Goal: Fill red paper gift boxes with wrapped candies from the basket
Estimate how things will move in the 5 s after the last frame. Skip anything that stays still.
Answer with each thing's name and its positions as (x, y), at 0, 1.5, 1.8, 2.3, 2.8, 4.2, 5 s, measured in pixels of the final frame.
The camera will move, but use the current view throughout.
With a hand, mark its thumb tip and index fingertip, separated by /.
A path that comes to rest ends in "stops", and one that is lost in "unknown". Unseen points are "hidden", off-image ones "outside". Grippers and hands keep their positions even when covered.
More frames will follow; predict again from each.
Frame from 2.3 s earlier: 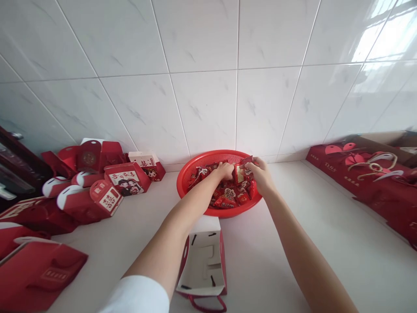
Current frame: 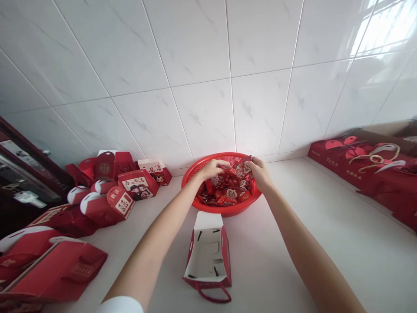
left hand: (222, 173)/(233, 169) (229, 163)/(237, 159) (239, 158)/(244, 149) (243, 156)/(240, 158) (236, 193)/(230, 188) (235, 186)/(236, 183) (237, 206)/(243, 199)

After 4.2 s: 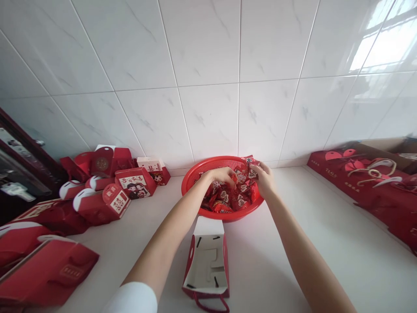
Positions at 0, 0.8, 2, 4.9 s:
left hand: (236, 190)/(237, 188) (237, 211)/(244, 204) (225, 193)/(228, 193) (233, 198)/(248, 187)

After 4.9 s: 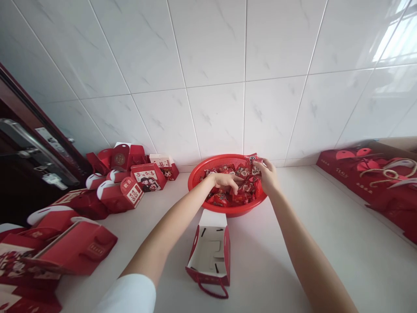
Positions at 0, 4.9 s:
bunch of red wrapped candies: (255, 164) (274, 165)
left hand: (237, 194)/(252, 184) outside
right hand: (252, 161)/(254, 161) (263, 165)/(267, 162)

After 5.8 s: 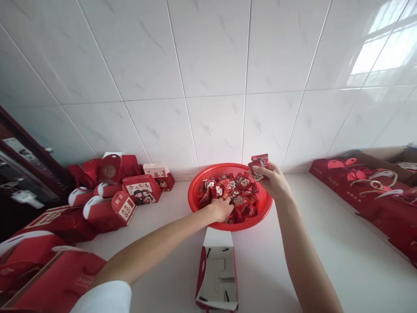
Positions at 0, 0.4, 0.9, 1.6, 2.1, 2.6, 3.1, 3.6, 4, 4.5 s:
bunch of red wrapped candies: (260, 166) (250, 175) (253, 179) (253, 181) (252, 183) (253, 182) (254, 182) (253, 181) (252, 181) (248, 185)
left hand: (225, 222)/(229, 213) (224, 221)/(228, 215) (227, 217)/(231, 215) (237, 186)/(232, 185) (236, 186)/(232, 184) (220, 220)/(223, 212) (226, 204)/(234, 199) (221, 221)/(219, 217) (229, 198)/(228, 196) (240, 189)/(237, 181)
right hand: (253, 167)/(256, 167) (243, 174)/(247, 174) (245, 179)/(248, 179) (246, 177)/(247, 178) (245, 179)/(246, 179) (245, 179)/(246, 179) (245, 179)/(246, 179) (245, 179)/(247, 179) (244, 181)/(247, 180) (241, 183)/(242, 182)

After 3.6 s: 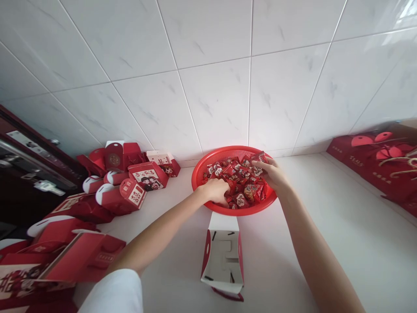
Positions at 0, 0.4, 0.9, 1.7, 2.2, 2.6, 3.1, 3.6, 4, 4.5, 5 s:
red paper gift box with cord handles: (223, 256) (223, 256) (223, 256) (223, 256) (223, 256) (223, 256) (221, 262) (239, 260) (238, 261) (243, 275) (237, 250)
bunch of red wrapped candies: (260, 164) (259, 164) (254, 169) (257, 167) (255, 168) (248, 175) (227, 207) (235, 240) (233, 247) (229, 275) (231, 249)
red and gold wrapped candy: hidden hidden hidden hidden (225, 187) (211, 222) outside outside outside hidden hidden
left hand: (226, 205)/(224, 201) (233, 182)/(233, 180) (245, 173)/(242, 165) (211, 203)/(216, 199) (226, 188)/(230, 179) (222, 199)/(229, 194) (212, 237)/(216, 238) (222, 261)/(233, 239) (223, 279)/(235, 239) (220, 292)/(239, 255) (221, 264)/(235, 232)
right hand: (251, 162)/(253, 161) (250, 164)/(253, 163) (246, 167)/(248, 166) (247, 168)/(249, 165) (247, 168)/(249, 166) (242, 176)/(240, 171) (219, 224)/(224, 211) (234, 249)/(228, 238) (229, 267)/(231, 245) (227, 268)/(227, 242) (231, 243)/(227, 237)

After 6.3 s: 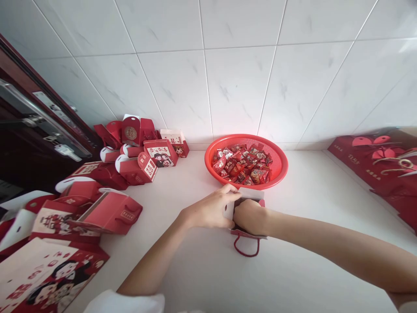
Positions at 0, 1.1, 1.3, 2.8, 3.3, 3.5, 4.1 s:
red paper gift box with cord handles: (248, 217) (251, 218) (250, 217) (244, 219) (247, 223) (250, 223) (247, 227)
left hand: (232, 227)/(248, 203) (237, 226)/(247, 207) (238, 224)/(245, 205) (246, 210)/(244, 199) (253, 221)/(253, 198) (257, 217)/(251, 201) (253, 219)/(231, 215)
right hand: (248, 223)/(248, 234) (259, 209)/(256, 219) (261, 210)/(258, 216) (256, 222)/(252, 211) (257, 221)/(251, 216) (259, 219)/(253, 210) (264, 233)/(269, 239)

